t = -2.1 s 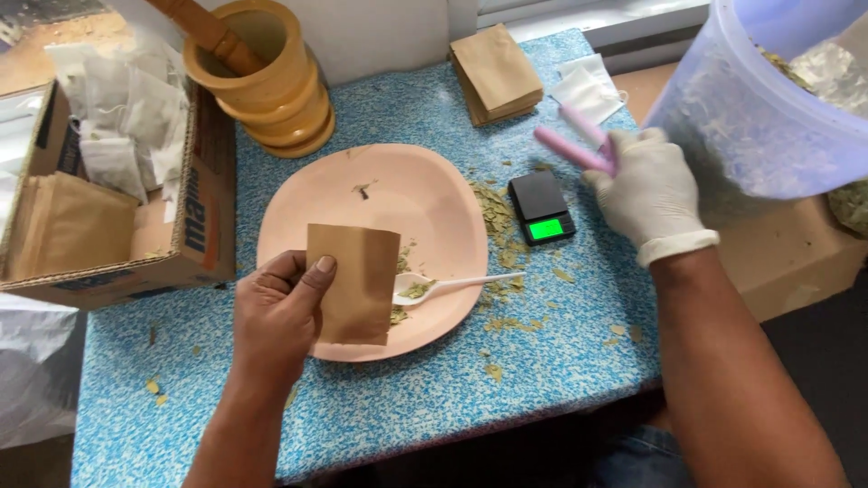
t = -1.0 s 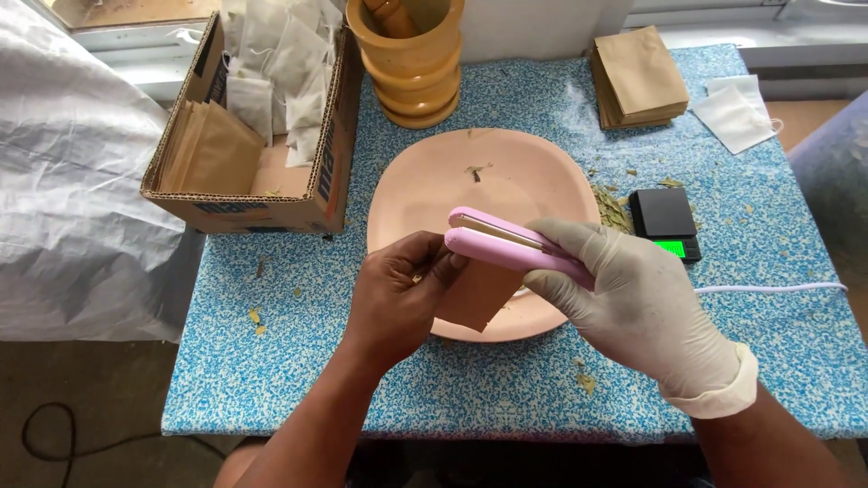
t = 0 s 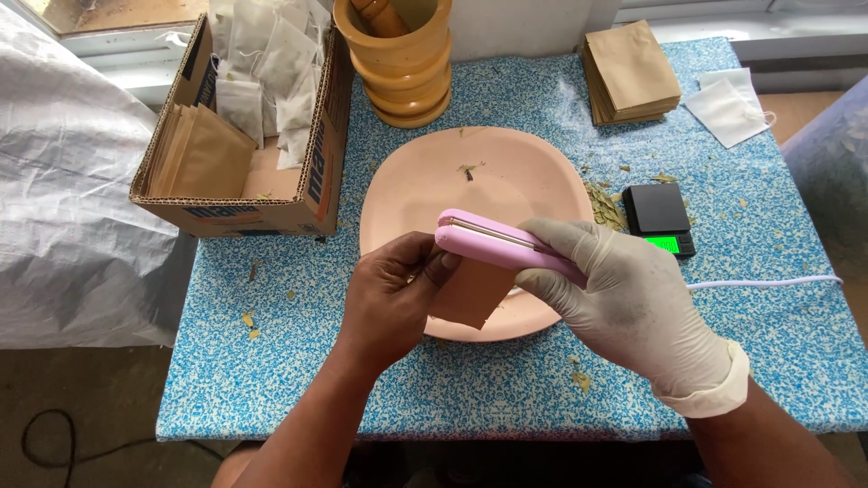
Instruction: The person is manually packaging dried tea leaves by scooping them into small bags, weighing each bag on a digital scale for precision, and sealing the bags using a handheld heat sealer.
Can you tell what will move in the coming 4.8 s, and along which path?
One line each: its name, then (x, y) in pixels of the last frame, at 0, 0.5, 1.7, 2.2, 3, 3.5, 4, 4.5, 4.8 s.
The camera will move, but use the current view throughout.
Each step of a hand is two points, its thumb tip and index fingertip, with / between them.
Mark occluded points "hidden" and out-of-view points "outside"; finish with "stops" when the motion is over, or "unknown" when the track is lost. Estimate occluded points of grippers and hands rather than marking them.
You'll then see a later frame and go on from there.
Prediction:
brown paper pouch: (471, 289) (472, 280) (483, 235) stops
pink handheld heat sealer: (515, 248) (513, 245) (540, 209) (537, 212) stops
left hand: (454, 257)/(464, 239) (453, 254)/(463, 242) (436, 242)/(432, 226) (437, 244)/(438, 233) stops
right hand: (520, 284)/(526, 226) (519, 276)/(526, 223) (542, 236)/(557, 195) stops

